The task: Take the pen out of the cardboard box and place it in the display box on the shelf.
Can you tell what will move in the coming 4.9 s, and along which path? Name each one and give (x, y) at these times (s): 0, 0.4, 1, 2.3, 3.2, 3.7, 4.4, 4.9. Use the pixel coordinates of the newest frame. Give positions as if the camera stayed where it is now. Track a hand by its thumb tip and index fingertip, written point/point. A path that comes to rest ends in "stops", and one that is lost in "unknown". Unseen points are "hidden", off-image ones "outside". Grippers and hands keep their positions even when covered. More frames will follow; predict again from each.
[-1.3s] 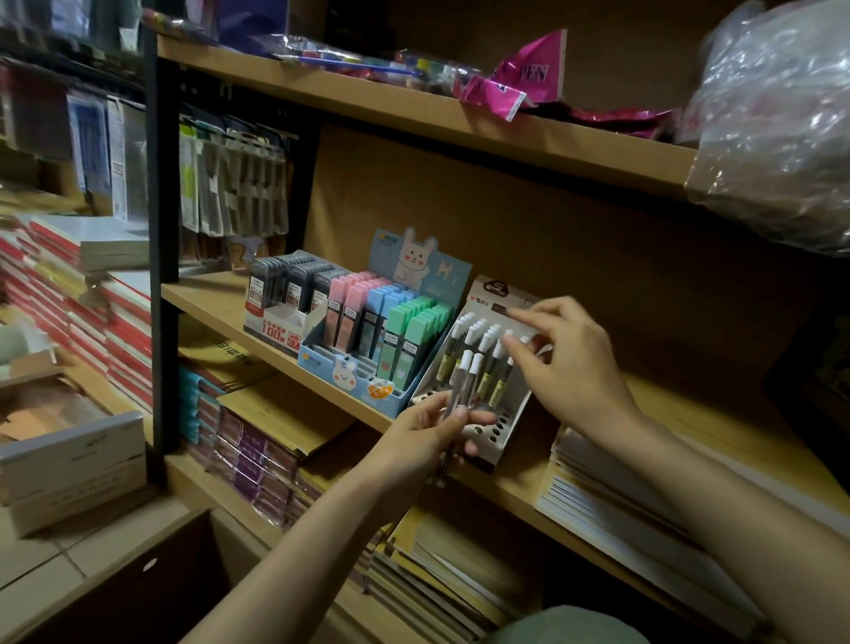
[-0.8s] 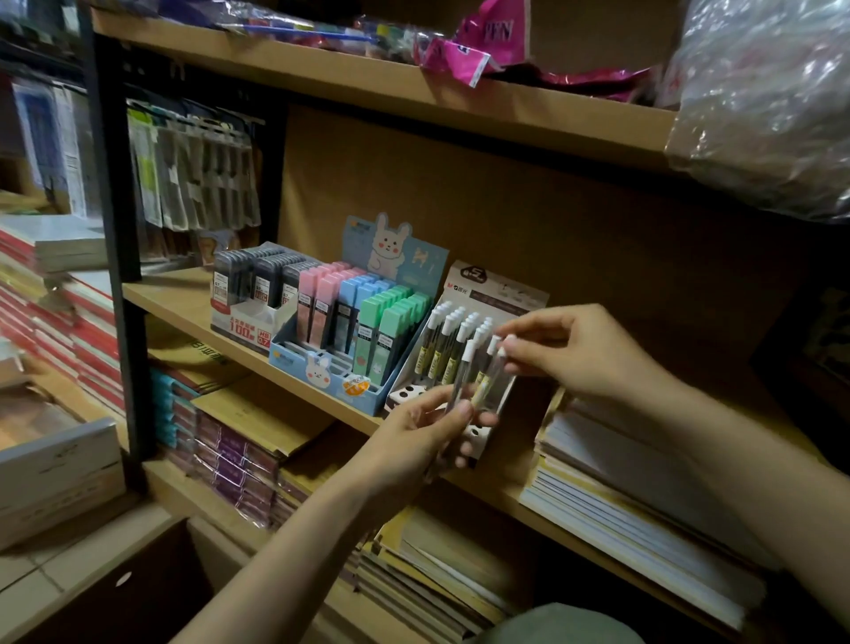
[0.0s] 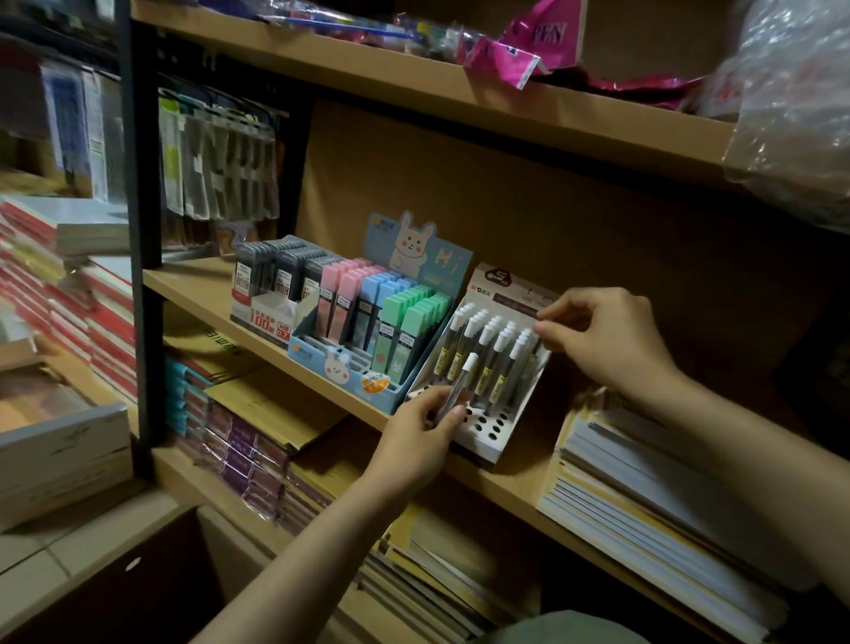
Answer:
white-capped pen tube: (457, 389) (457, 390) (493, 354) (527, 367) hidden hidden hidden hidden
left hand: (460, 403)/(471, 385) (465, 399)/(469, 385) (490, 377)/(509, 372) (495, 362)/(519, 313) (403, 285)/(412, 241) (364, 282)/(369, 247) (271, 268)/(279, 228) (281, 263)/(289, 226)
right hand: (535, 325)/(537, 315) (531, 328)/(536, 320) (523, 321)/(515, 306) (533, 336)/(535, 329) (444, 281)/(445, 256) (386, 287)/(398, 255) (290, 275)/(304, 245) (345, 236)/(351, 208)

